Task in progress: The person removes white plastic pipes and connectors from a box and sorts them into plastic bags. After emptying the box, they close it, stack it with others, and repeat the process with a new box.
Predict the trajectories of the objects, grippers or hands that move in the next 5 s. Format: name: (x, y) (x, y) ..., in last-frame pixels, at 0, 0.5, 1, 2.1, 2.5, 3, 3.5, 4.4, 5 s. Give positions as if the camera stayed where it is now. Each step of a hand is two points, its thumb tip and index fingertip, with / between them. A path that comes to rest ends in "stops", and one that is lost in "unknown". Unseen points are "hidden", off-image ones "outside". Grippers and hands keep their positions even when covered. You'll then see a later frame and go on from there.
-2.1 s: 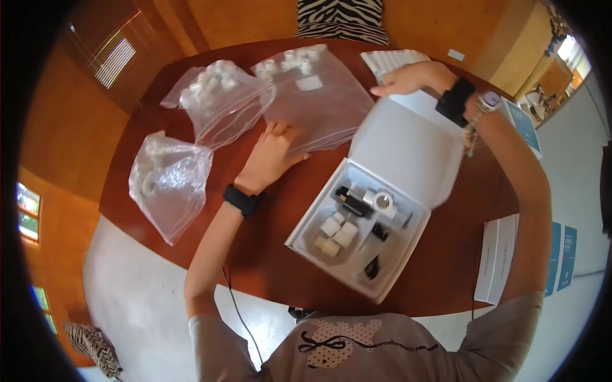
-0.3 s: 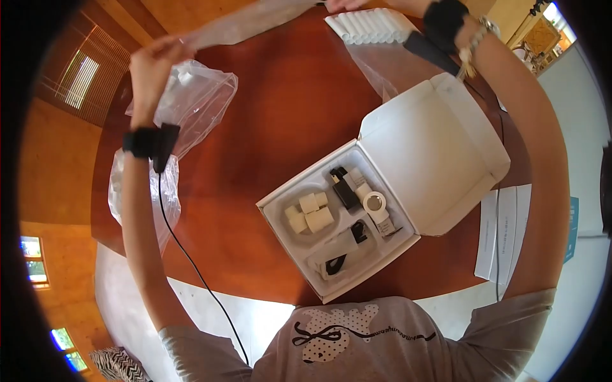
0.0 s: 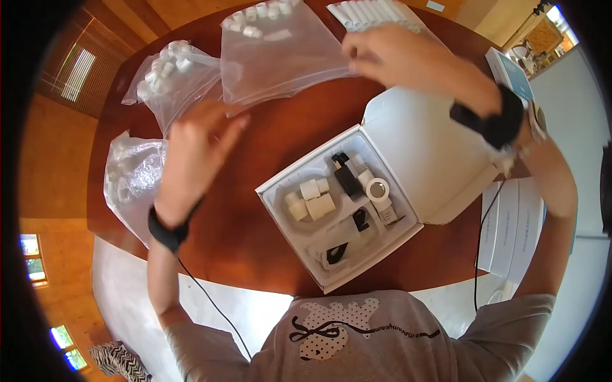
clear zip bag of straight connectors: (280, 53) (280, 53) (263, 48) (262, 39) (281, 47) (273, 53) stops
bunch of short white connectors: (310, 200) (308, 192) (278, 115) (272, 82) (265, 35) (275, 35) stops
white tee pipe connector: (377, 191) (377, 191) (377, 191) (377, 191) (377, 191) (365, 178) (238, 207) hidden hidden
left hand: (244, 126)/(239, 112) (312, 214)/(336, 189) (298, 124)/(299, 103) (265, 57)/(280, 59) (251, 24)/(271, 19) (225, 157)/(217, 136) (153, 229)/(137, 216) (138, 239)/(138, 240) (244, 251)/(232, 220)
right hand: (360, 67)/(358, 62) (370, 176)/(371, 166) (301, 65)/(293, 54) (290, 45)/(293, 42) (286, 10)/outside (384, 189)/(373, 183) (274, 204)/(281, 171) (134, 195)/(137, 199) (461, 152)/(450, 130)

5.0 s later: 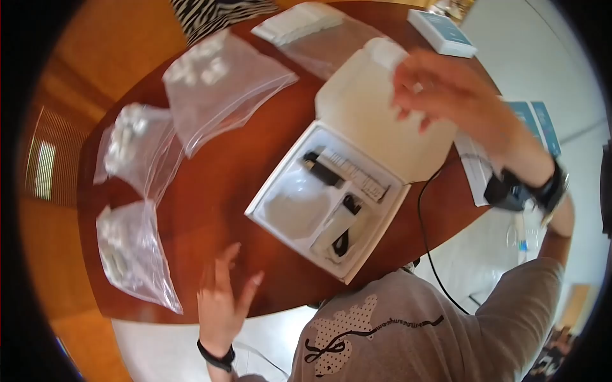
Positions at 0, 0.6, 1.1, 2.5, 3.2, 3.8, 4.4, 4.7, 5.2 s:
white and teal cardboard box: (329, 201) (366, 187) (350, 177) (352, 178) (348, 169) (441, 145) (550, 127) (551, 123) (550, 119)
left hand: (254, 274)/(232, 249) (301, 172)/(302, 163) (256, 147)/(275, 128) (306, 233)/(285, 203) (325, 246)/(305, 215) (400, 260)/(411, 211) (317, 24)/(319, 15) (289, 36)/(301, 26) (268, 29)/(279, 16)
right hand: (406, 97)/(390, 85) (436, 68)/(399, 63) (411, 119)/(393, 109) (415, 221)/(416, 191) (409, 212)/(408, 180) (532, 188)/(540, 168) (571, 164)/(572, 157) (574, 154)/(574, 152) (335, 206)/(324, 133)

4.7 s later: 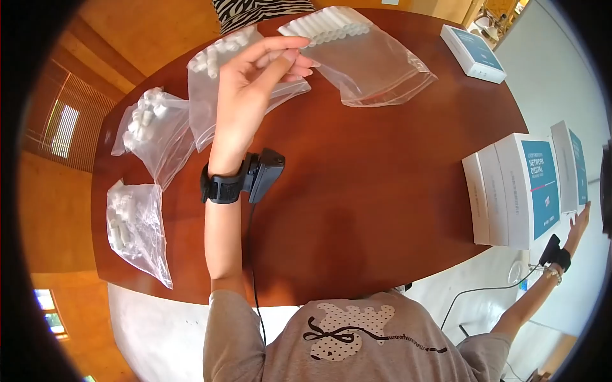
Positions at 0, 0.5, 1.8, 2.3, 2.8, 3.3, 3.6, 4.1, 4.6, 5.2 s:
white and teal cardboard box: (473, 53) (473, 53) (473, 53) (473, 53) (473, 51) (473, 52) (474, 52) (472, 51) (472, 55) (447, 41)
left hand: (288, 53)/(303, 42) (263, 47)/(278, 31) (157, 43)/(171, 21) (189, 40)/(189, 24) (231, 55)/(240, 49) (258, 59)/(263, 53) (266, 60)/(270, 51) (264, 57)/(269, 51) (244, 51)/(247, 47) (245, 45)/(248, 41)
right hand: (588, 205)/(589, 202) (307, 228)/(312, 154) (206, 220)/(207, 157) (358, 15)/(376, 4) (471, 56)/(462, 34) (458, 51)/(444, 34) (460, 53)/(458, 39) (444, 39)/(451, 40) (480, 57)/(491, 72) (461, 46)/(463, 51)

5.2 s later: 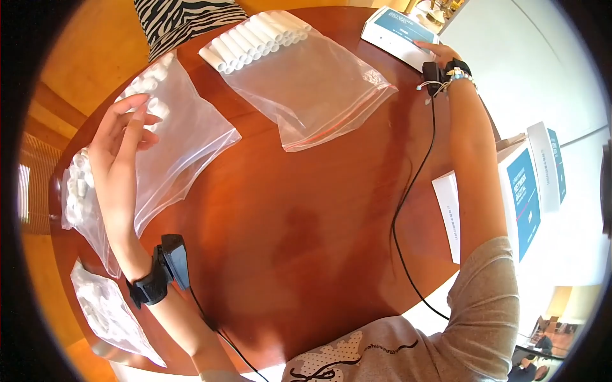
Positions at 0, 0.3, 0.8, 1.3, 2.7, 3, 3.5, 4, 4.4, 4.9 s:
white and teal cardboard box: (402, 38) (389, 29) (294, 11) (264, 266) (272, 275) (272, 275) (252, 248) (286, 279) (307, 368) (279, 286)
bunch of three white pipes: hidden hidden hidden hidden hidden hidden hidden hidden (329, 357) (306, 277)
left hand: (138, 111)/(145, 98) (135, 112)/(141, 101) (78, 138)/(93, 107) (157, 260)/(153, 233) (382, 282)/(426, 272) (375, 280)/(410, 258) (258, 297)/(200, 265) (271, 348)/(271, 336) outside/(127, 378) (296, 282)/(301, 247)
right hand: (418, 42)/(419, 47) (408, 27)/(405, 31) (372, 1)/(338, 0) (311, 238)/(298, 192) (362, 185)/(327, 194) (344, 179)/(319, 189) (303, 261)/(287, 195) (373, 296)/(337, 302) (404, 304)/(418, 324) (322, 288)/(320, 266)

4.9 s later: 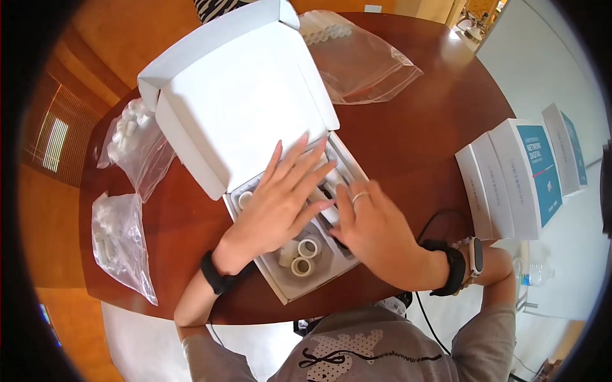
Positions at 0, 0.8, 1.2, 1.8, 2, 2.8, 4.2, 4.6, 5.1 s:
white and teal cardboard box: (301, 220) (308, 217) (311, 221) (311, 221) (311, 221) (311, 221) (298, 212) (315, 207) (368, 188)
clear zip bag of white pipes: (356, 59) (356, 59) (348, 53) (335, 40) (330, 36) (315, 37) (294, 47) stops
bunch of three white pipes: (330, 191) (344, 162) (412, 109) (311, 32) (306, 21) hidden hidden hidden hidden
bunch of white threaded connectors: (300, 256) (300, 256) (300, 256) (300, 256) (300, 256) (300, 256) (296, 237) (214, 235) (230, 156)
left hand: (319, 197)/(330, 159) (309, 176)/(287, 131) (368, 79)/(365, 58) (358, 58)/(361, 40) (351, 57)/(354, 31) (349, 53)/(348, 25) (314, 257)/(321, 233) (224, 240)/(201, 216) (224, 133)/(233, 134)
right hand: (343, 224)/(345, 189) (359, 188)/(350, 141) (401, 97)/(393, 100) (317, 35)/(316, 33) (304, 33)/(306, 31) (305, 33)/(315, 36) (324, 242)/(311, 220) (324, 239)/(326, 216) (376, 232)/(379, 203)

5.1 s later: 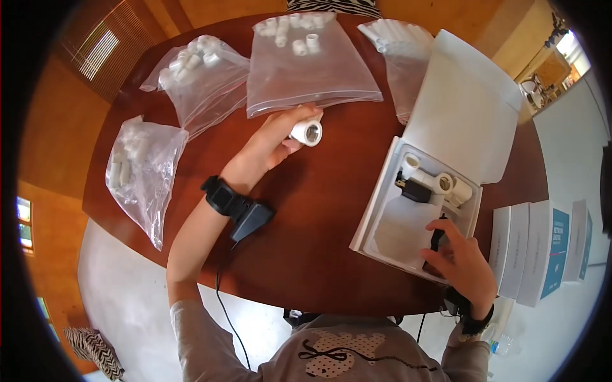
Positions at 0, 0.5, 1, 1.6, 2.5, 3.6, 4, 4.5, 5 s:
clear zip bag of straight connectors: (306, 65) (324, 55) (314, 61) (312, 65) (304, 65) stops
bunch of white threaded connectors: (306, 132) (310, 84) (317, 77) (329, 64) (318, 72) stops
pair of white elbow connectors: (412, 166) (412, 166) (412, 166) (412, 166) (409, 161) (364, 141) (210, 125) (211, 100) (206, 77)
left hand: (314, 107)/(320, 112) (312, 63)/(315, 68) (320, 70)/(310, 64) (310, 77)/(324, 57) (408, 168)/(430, 171) (381, 106)/(393, 109) (225, 118)/(220, 118) (210, 74)/(182, 59) (216, 83)/(196, 82)
right hand: (423, 255)/(434, 231) (430, 257)/(437, 232) (428, 261)/(436, 233) (435, 254)/(439, 232) (469, 195)/(474, 176) (445, 255)/(457, 194) (454, 242)/(451, 193) (450, 244)/(449, 196) (449, 236)/(444, 192)

